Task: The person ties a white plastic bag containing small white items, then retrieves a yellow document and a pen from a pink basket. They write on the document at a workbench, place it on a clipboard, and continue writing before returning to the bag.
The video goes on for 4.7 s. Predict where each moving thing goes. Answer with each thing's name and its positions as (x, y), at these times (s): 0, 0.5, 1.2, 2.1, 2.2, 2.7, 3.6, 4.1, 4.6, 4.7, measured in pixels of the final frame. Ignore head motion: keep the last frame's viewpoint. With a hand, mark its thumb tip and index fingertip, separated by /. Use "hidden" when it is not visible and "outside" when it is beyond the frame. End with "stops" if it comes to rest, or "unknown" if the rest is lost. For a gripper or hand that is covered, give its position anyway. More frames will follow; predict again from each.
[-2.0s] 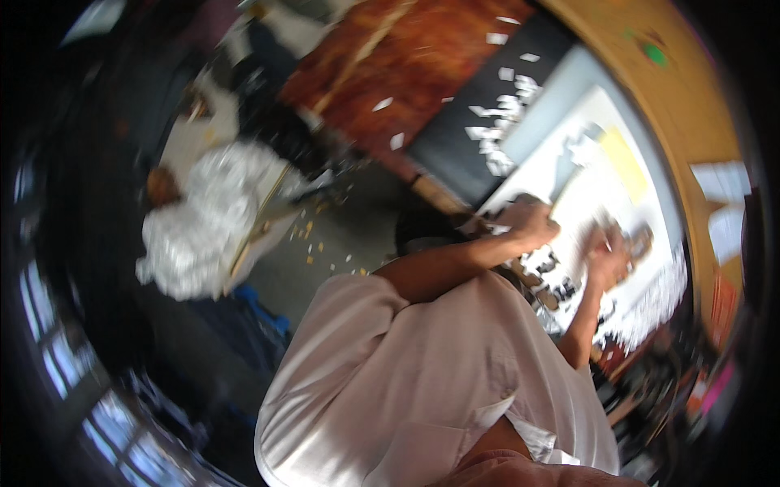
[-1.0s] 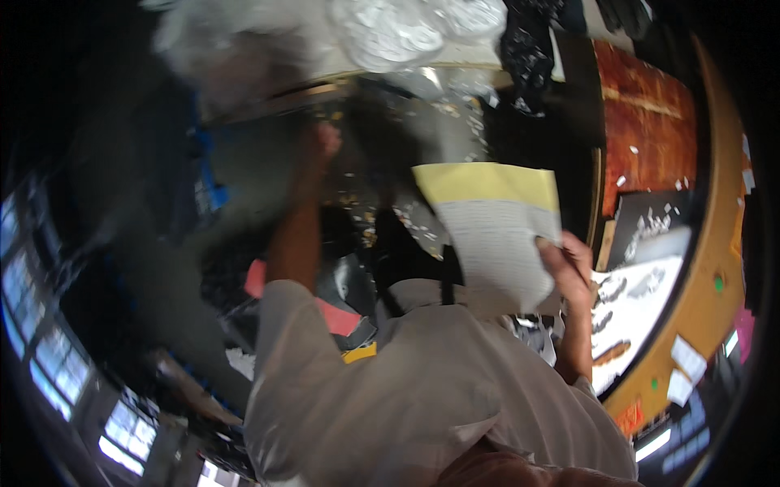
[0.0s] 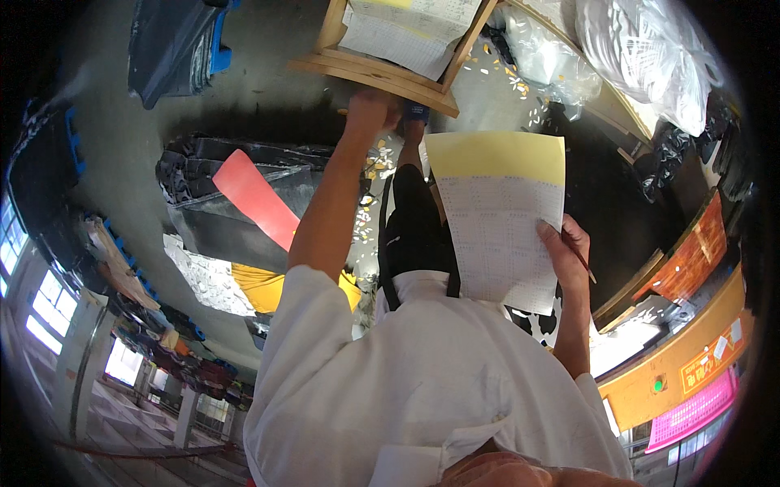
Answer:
printed form with yellow header: (501, 222) (492, 208) (480, 200) (453, 187) (450, 188) (419, 223) (351, 220) (341, 208) (327, 187) (351, 183)
red pen: (578, 256) (566, 236) (559, 230) (541, 202) (538, 202) (488, 224) (454, 47) (457, 21) (438, 147) hidden
yellow card with taped labels: (408, 7) (405, 1) outside (208, 96) (206, 103) (357, 211) (345, 305) (341, 294) (246, 166) (254, 140)
wooden drawer: (392, 51) (401, 29) stops
left hand: (392, 92)/(394, 98) (368, 2)/outside (309, 34)/(304, 30) (202, 155)/(197, 151) (204, 161)/(200, 156) (378, 261)/(387, 240) (318, 227)/(329, 221) (315, 221)/(326, 214) (304, 218)/(317, 207) (313, 219)/(328, 200)
right hand: (541, 227)/(538, 217) (531, 210)/(528, 202) (522, 202)/(519, 193) (497, 185)/(490, 177) (493, 184)/(486, 176) (452, 216)/(447, 205) (451, 64)/(452, 43) (456, 24)/(446, 9) (409, 131)/(435, 106) (410, 179)/(414, 164)

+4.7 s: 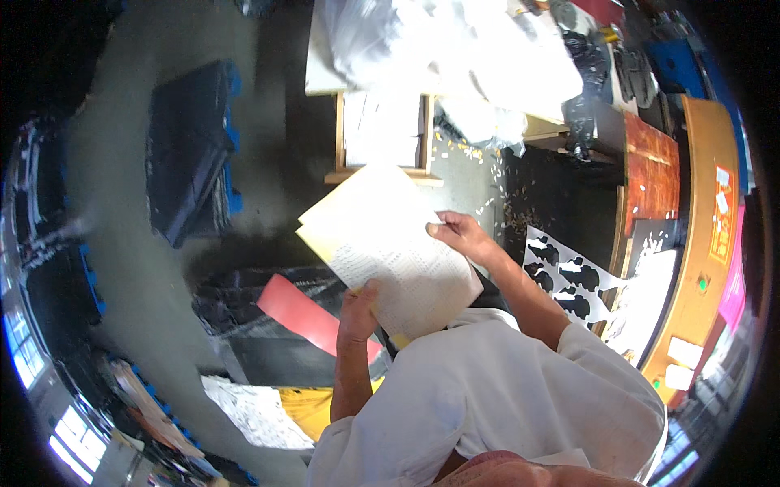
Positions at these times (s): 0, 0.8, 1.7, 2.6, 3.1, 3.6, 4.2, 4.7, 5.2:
printed form with yellow header: (392, 250) (597, 240) (667, 252) (637, 317) (632, 310) stops
red pen: hidden hidden hidden (642, 333) (632, 314) stops
yellow card with taped labels: (311, 240) (557, 200) (662, 197) hidden hidden hidden hidden hidden hidden
left hand: (374, 280)/(380, 267) (576, 238)/(562, 241) (662, 224)/(652, 227) (626, 304)/(635, 300) (628, 295)/(634, 297) stops
right hand: (431, 228)/(428, 223) (595, 255)/(591, 248) (650, 279)/(650, 277) (650, 322)/(646, 310) (636, 299)/(635, 298) stops

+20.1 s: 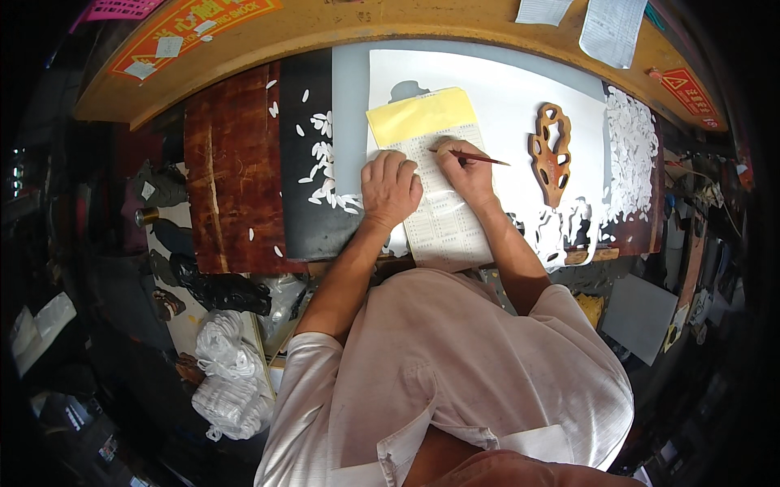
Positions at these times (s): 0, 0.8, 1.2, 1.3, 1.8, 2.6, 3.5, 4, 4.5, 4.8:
red pen: (470, 157) (467, 169) (465, 167) (466, 168) (468, 166) (470, 166) (469, 167) (475, 159) (414, 122) (408, 133)
right hand: (440, 154)/(438, 151) (438, 165)/(437, 159) (437, 165)/(437, 158) (438, 164)/(438, 158) (440, 164)/(439, 160) (441, 162)/(439, 161) (444, 164)/(440, 166) (448, 157)/(444, 159) (423, 128)/(414, 121) (421, 135)/(408, 129)

